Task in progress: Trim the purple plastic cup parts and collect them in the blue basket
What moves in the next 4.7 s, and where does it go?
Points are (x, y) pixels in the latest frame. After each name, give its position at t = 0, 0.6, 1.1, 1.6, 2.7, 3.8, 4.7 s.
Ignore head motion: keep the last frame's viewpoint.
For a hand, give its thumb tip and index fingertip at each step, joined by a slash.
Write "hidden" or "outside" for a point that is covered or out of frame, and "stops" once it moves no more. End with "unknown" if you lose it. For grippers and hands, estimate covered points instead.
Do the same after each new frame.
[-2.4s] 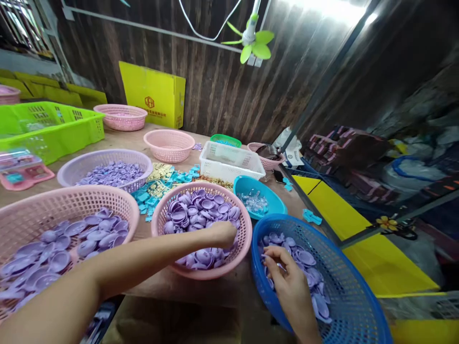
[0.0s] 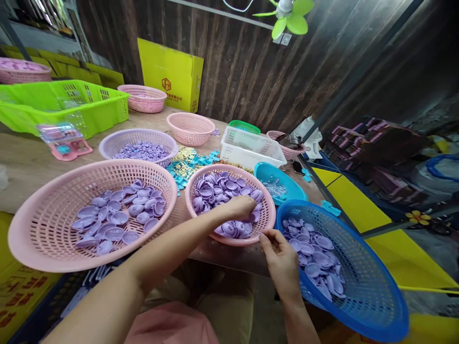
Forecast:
purple plastic cup part: hidden (227, 208) (232, 201) (223, 207) (221, 216) hidden hidden
right hand: (260, 234)/(259, 235) (232, 210)/(229, 211) (237, 204)/(233, 205) (228, 209)/(225, 212) (225, 214)/(221, 220) (222, 212)/(216, 215) (246, 216)/(243, 212)

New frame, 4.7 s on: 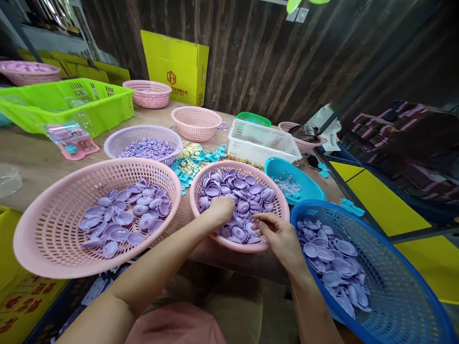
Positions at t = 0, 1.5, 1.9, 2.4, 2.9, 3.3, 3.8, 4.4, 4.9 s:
purple plastic cup part: hidden (237, 207) (238, 210) (238, 213) (205, 201) hidden hidden hidden hidden
right hand: (256, 220)/(252, 215) (249, 212)/(247, 213) (243, 214)/(241, 214) (240, 213)/(239, 219) (239, 209)/(235, 206) (239, 215)/(236, 215) (224, 221)/(222, 223) (229, 201)/(223, 205) (241, 232)/(236, 228)

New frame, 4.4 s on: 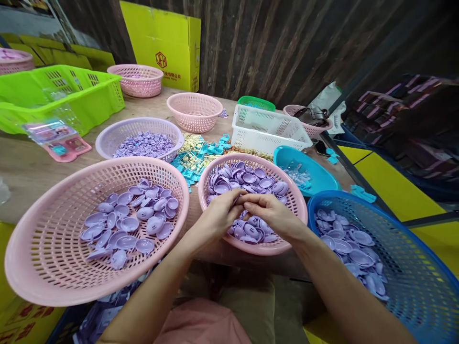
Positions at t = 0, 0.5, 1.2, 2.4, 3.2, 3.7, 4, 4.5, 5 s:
purple plastic cup parts: hidden hidden hidden (277, 228) (294, 238) (302, 242) (343, 241) hidden hidden
purple plastic cup part: hidden hidden hidden hidden hidden (246, 197) (301, 218) (296, 213) hidden
left hand: (240, 205)/(251, 195) (237, 229)/(242, 231) (242, 219)/(242, 226) (244, 223)/(241, 222) (238, 217)/(238, 220) (242, 211)/(242, 211) (294, 214)/(297, 216) (296, 228)/(299, 219) (247, 220)/(246, 222)
right hand: (245, 203)/(237, 206) (255, 230)/(249, 226) (269, 210)/(270, 216) (272, 227)/(269, 232) (287, 231)/(284, 238) (304, 241)/(303, 251) (347, 242)/(342, 250) (354, 244)/(351, 233) (263, 231)/(255, 226)

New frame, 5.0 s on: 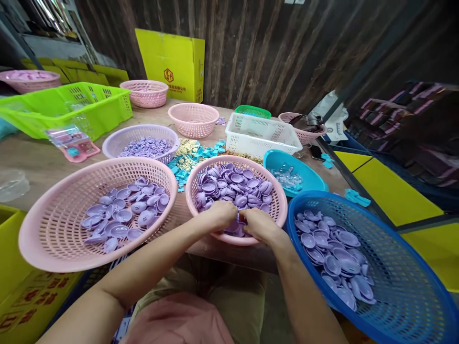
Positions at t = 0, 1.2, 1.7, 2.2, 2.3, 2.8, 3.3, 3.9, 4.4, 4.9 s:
purple plastic cup part: hidden hidden hidden hidden hidden hidden hidden (253, 210) (362, 213) hidden
left hand: (231, 215)/(232, 218) (240, 218)/(242, 217) (289, 212)/(290, 204) (232, 219)/(238, 216) (230, 219)/(234, 217) (269, 207)/(276, 201) (235, 220)/(242, 219) (248, 207)/(253, 208) (319, 214)/(319, 200) (223, 229)/(226, 225)
right hand: (247, 226)/(240, 222) (345, 217)/(331, 206) (309, 210)/(307, 203) (254, 223)/(246, 219) (254, 225)/(248, 223) (288, 214)/(286, 215) (255, 215)/(247, 208) (257, 206)/(255, 206) (357, 218)/(361, 215) (268, 209)/(262, 205)

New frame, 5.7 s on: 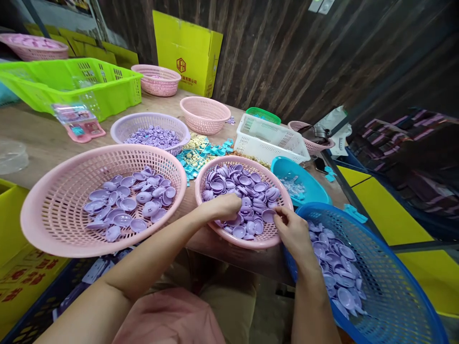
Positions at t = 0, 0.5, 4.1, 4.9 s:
left hand: (231, 216)/(232, 220) (278, 211)/(289, 212) unknown
right hand: (276, 214)/(270, 210) (356, 230)/(367, 229) (257, 225)/(254, 223) (251, 218)/(251, 221)

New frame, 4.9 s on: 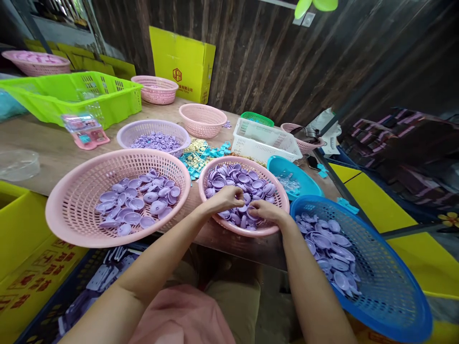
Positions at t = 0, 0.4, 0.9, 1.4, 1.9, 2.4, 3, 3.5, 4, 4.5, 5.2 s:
purple plastic cup part: (251, 211) (307, 198) hidden hidden hidden hidden hidden hidden hidden hidden hidden
left hand: (242, 204)/(240, 205) (301, 208)/(298, 205) (240, 217)/(248, 225) (244, 210)/(244, 209) (244, 194)/(241, 199) (254, 198)/(256, 200) (248, 205)/(251, 205) unknown
right hand: (251, 213)/(251, 216) (307, 202)/(298, 196) (263, 218)/(261, 215) (251, 227)/(250, 224) (265, 206)/(263, 208) (308, 211)/(307, 211) (254, 212)/(252, 214) (327, 221)/(332, 223) (281, 216)/(277, 217) (253, 207)/(251, 205) (248, 198)/(242, 195)

